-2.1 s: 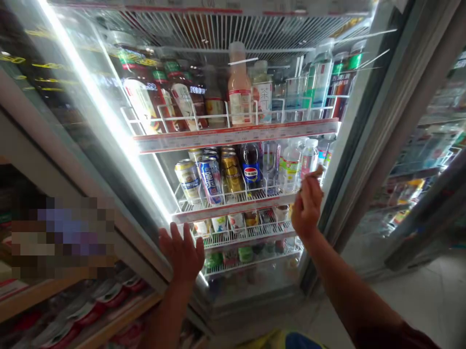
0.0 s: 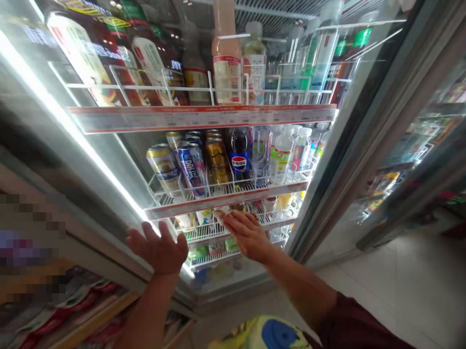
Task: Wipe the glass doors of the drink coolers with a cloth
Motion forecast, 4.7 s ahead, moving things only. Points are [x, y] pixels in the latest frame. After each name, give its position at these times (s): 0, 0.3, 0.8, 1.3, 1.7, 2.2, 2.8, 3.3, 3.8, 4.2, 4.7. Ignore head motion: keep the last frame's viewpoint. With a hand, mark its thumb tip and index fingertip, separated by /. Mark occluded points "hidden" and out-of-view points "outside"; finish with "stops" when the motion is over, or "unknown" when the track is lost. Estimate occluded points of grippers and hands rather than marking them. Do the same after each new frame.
small beige cloth: [221, 215] [302, 147] [296, 137] [309, 91] [309, 42] outside outside [293, 46] [278, 104] [320, 95] [308, 116]
left hand: [183, 234]/[162, 222] [181, 233]/[161, 224] [181, 233]/[162, 223] [166, 177]/[131, 143] stops
right hand: [240, 230]/[227, 218] [274, 184]/[282, 164] [268, 179]/[276, 156] [272, 146]/[288, 107] [269, 119]/[271, 63] [263, 28]/outside [248, 86]/[225, 32] [270, 119]/[260, 74] [263, 156]/[259, 125] [286, 148]/[301, 114] [281, 163]/[291, 135]

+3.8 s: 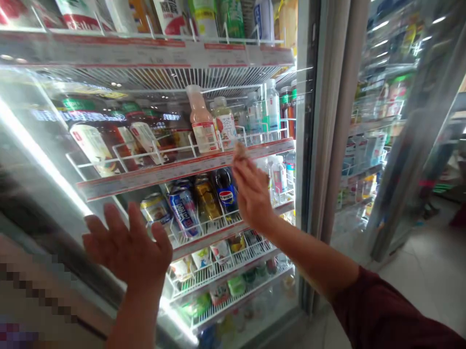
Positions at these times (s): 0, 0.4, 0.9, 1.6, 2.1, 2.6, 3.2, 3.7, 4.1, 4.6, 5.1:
small beige cloth: [240, 154] [267, 144] [265, 156] [215, 215] [230, 208] [231, 207] [194, 185] [167, 224] [169, 290] [243, 219] [231, 192]
left hand: [162, 226]/[131, 207] [162, 226]/[131, 207] [163, 226]/[132, 206] [163, 226]/[132, 206] [168, 239]/[135, 220] [183, 258]/[162, 245] [155, 292]/[122, 279] [108, 329]/[63, 316] [148, 296]/[121, 273] [186, 259]/[167, 244] [186, 259]/[167, 245]
right hand: [240, 192]/[227, 173] [257, 181]/[255, 161] [257, 193]/[254, 174] [237, 232]/[221, 220] [244, 231]/[231, 217] [240, 232]/[228, 218] [196, 223]/[180, 201] [185, 255]/[163, 243] [190, 296]/[172, 293] [248, 243]/[241, 229] [234, 225]/[226, 209]

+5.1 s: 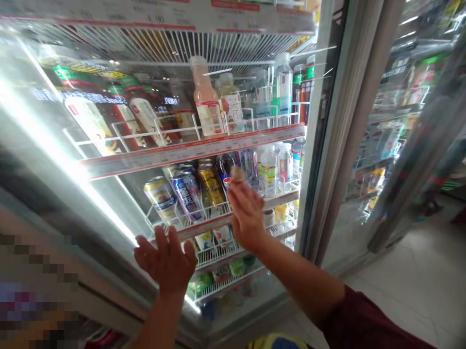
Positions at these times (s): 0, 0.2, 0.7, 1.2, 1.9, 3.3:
small beige cloth: [237, 176] [232, 152] [219, 119] [147, 97] [285, 160] [213, 256]
right hand: [238, 211]/[231, 193] [234, 189]/[224, 163] [229, 161]/[209, 136] [190, 138]/[168, 139] [269, 193]/[271, 175] [232, 262]/[217, 261]

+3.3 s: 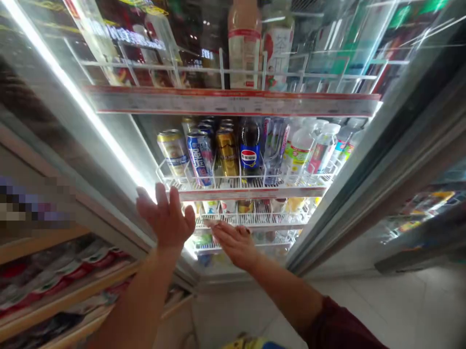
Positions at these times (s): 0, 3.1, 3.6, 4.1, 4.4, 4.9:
small beige cloth: [213, 225] hidden hidden outside [282, 309] [252, 241]
left hand: [191, 206]/[174, 189] outside unknown

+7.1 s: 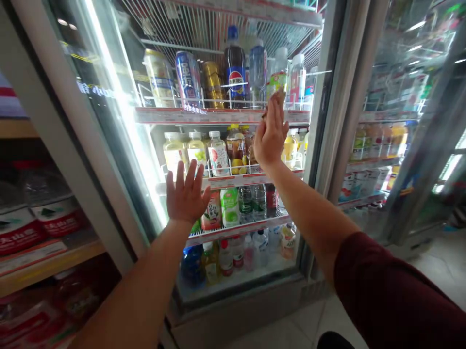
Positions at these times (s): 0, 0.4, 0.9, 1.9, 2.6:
small beige cloth: [277, 100] [278, 82] [262, 100] [289, 123] [278, 114]
right hand: [257, 130]/[256, 103] [258, 115]/[256, 93] [250, 127]/[243, 104] [266, 150]/[263, 129] [261, 145]/[263, 118]

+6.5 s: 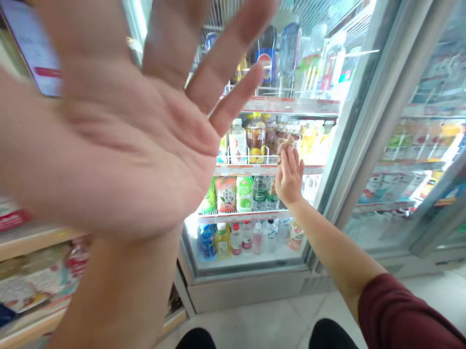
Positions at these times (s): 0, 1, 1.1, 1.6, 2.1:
small beige cloth: [287, 146] [256, 150] [252, 148] [259, 147] [247, 141]
right hand: [278, 169]/[282, 149] [261, 171]/[257, 152] [260, 167]/[252, 150] [267, 165]/[259, 146] [256, 162]/[249, 141]

